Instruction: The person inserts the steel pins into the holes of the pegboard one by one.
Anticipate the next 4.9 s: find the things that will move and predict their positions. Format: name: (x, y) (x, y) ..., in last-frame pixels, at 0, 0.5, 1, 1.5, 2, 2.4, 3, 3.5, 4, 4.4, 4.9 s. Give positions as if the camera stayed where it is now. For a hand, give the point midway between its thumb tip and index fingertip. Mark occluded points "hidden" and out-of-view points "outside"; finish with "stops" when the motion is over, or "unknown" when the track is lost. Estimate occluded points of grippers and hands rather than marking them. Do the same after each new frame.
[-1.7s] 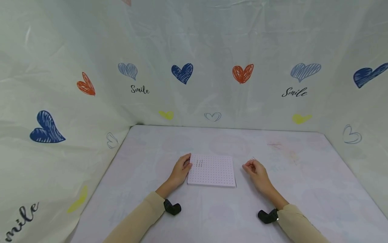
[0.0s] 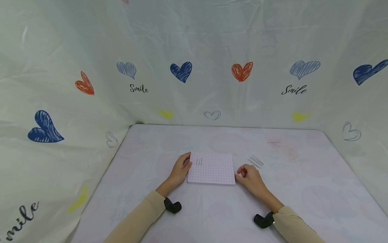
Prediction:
thin steel pin: hidden (240, 173) (239, 171) hidden hidden hidden (228, 162) (215, 163) (207, 161) (205, 162) (204, 162)
right hand: (236, 176) (238, 175) (238, 175) (239, 175) (243, 169) (240, 165) (227, 160) (214, 160) (206, 160) (204, 161) (203, 163)

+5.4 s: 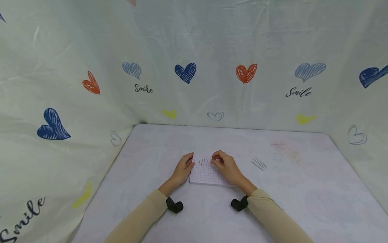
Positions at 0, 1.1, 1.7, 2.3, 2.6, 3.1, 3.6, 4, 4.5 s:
right hand: (210, 161) (246, 160) (252, 164) (254, 166) stops

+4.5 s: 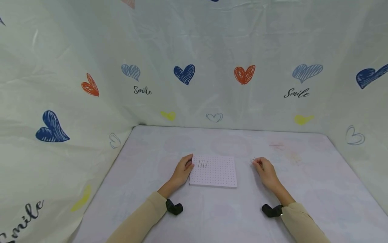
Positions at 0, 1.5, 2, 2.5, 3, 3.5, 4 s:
thin steel pin: hidden (236, 160) (221, 160) (213, 162) (210, 163) stops
right hand: (254, 164) (238, 158) (222, 159) (213, 162) (209, 163) stops

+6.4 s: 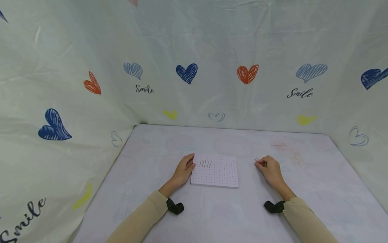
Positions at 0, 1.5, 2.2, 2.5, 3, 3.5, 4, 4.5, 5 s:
thin steel pin: (257, 163) (256, 164) (250, 160) (247, 159) (233, 159) (218, 161) (214, 162) stops
right hand: (257, 166) (257, 166) (254, 158) (248, 155) (233, 156) (218, 159) (213, 162) (212, 164) (224, 160)

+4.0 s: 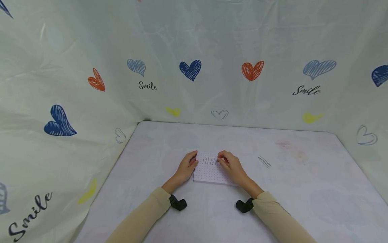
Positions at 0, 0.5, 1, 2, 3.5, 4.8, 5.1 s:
right hand: (216, 160) (215, 162) (227, 158) (259, 157) (261, 162) (262, 159) (262, 157)

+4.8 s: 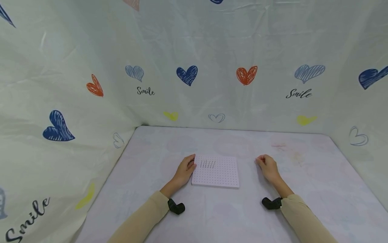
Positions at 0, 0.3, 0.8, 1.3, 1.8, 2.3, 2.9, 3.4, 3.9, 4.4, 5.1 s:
thin steel pin: hidden hidden hidden (246, 160) (237, 159) (226, 160) (219, 164) stops
right hand: (258, 161) (258, 158) (255, 154) (247, 157) (237, 158) (227, 159) (219, 162) (217, 164) (216, 166) (220, 164) (238, 159)

